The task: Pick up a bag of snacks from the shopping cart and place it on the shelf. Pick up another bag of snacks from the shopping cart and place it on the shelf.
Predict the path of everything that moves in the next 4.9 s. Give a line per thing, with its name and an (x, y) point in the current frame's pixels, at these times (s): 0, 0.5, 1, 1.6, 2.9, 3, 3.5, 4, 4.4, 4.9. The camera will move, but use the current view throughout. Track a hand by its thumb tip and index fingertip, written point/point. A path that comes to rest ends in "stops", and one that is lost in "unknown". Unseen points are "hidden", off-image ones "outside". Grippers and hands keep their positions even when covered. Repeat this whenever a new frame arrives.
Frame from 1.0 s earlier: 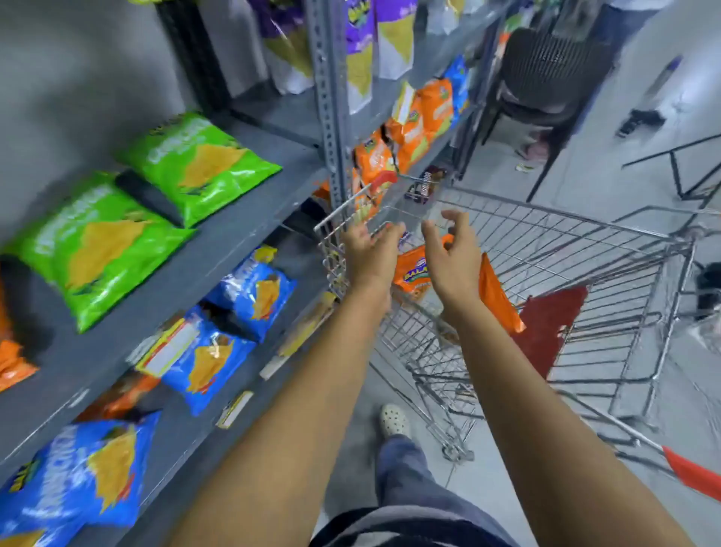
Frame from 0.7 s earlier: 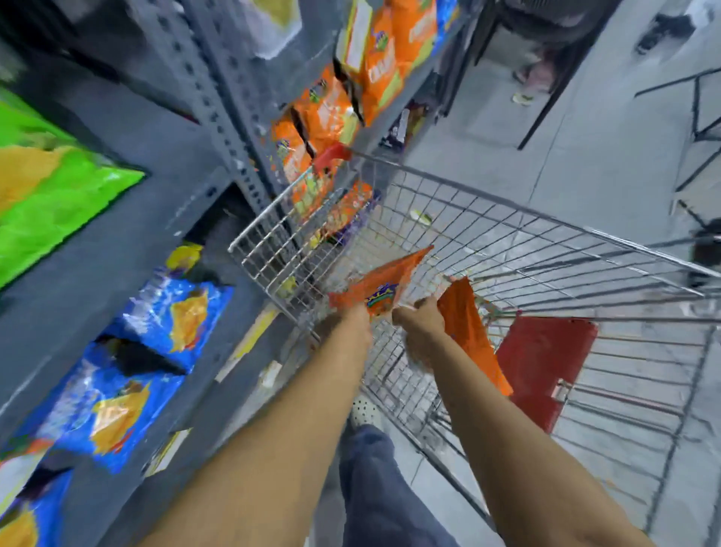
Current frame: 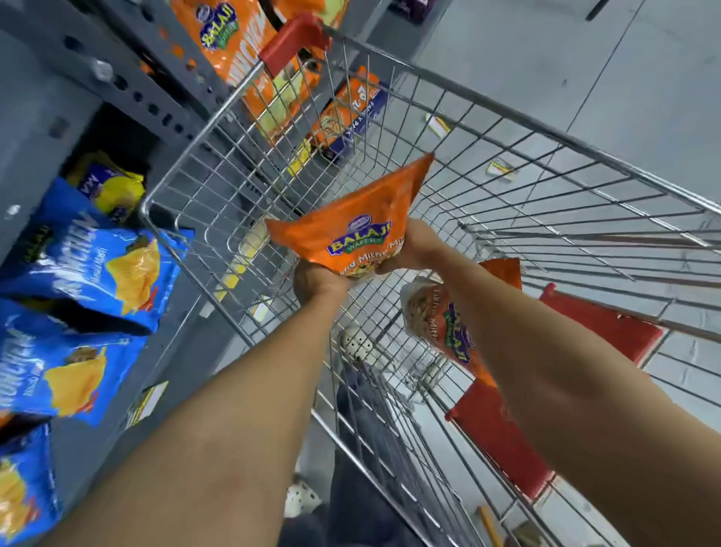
orange Balaji Tikha Mitha Mix bag: (358, 229) outside hidden hidden hidden hidden hidden hidden hidden hidden
orange Balaji Tikha Mitha Mix bag: (454, 327) (454, 327) (454, 327) (454, 327) (454, 327) (454, 327) (454, 327) (461, 316) (472, 227) hidden
left hand: (353, 268)/(332, 266) (241, 244)/(187, 194) unknown
right hand: (372, 273)/(374, 236) (301, 245)/(296, 150) unknown

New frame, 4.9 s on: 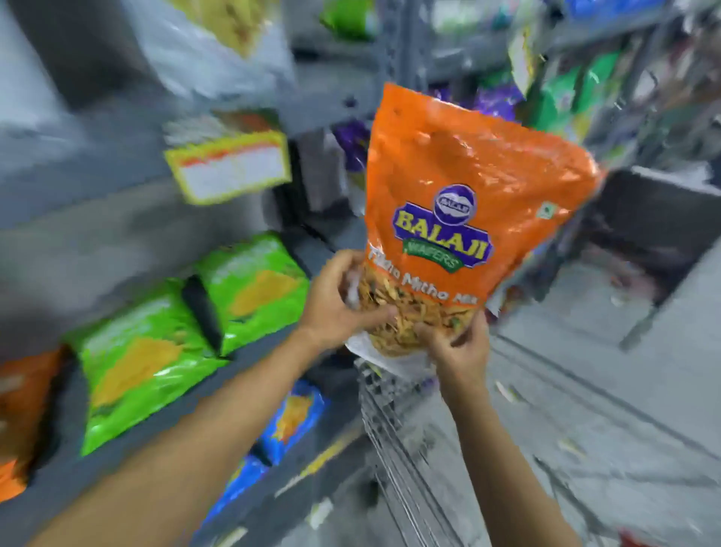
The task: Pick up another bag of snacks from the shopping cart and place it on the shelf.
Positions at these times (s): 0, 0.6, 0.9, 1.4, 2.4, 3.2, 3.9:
orange Balaji Tikha Mitha Mix bag: (451, 226) outside hidden hidden hidden hidden hidden
left hand: (397, 311)/(374, 268) outside unknown
right hand: (412, 325)/(440, 293) (21, 189)/(0, 111) unknown

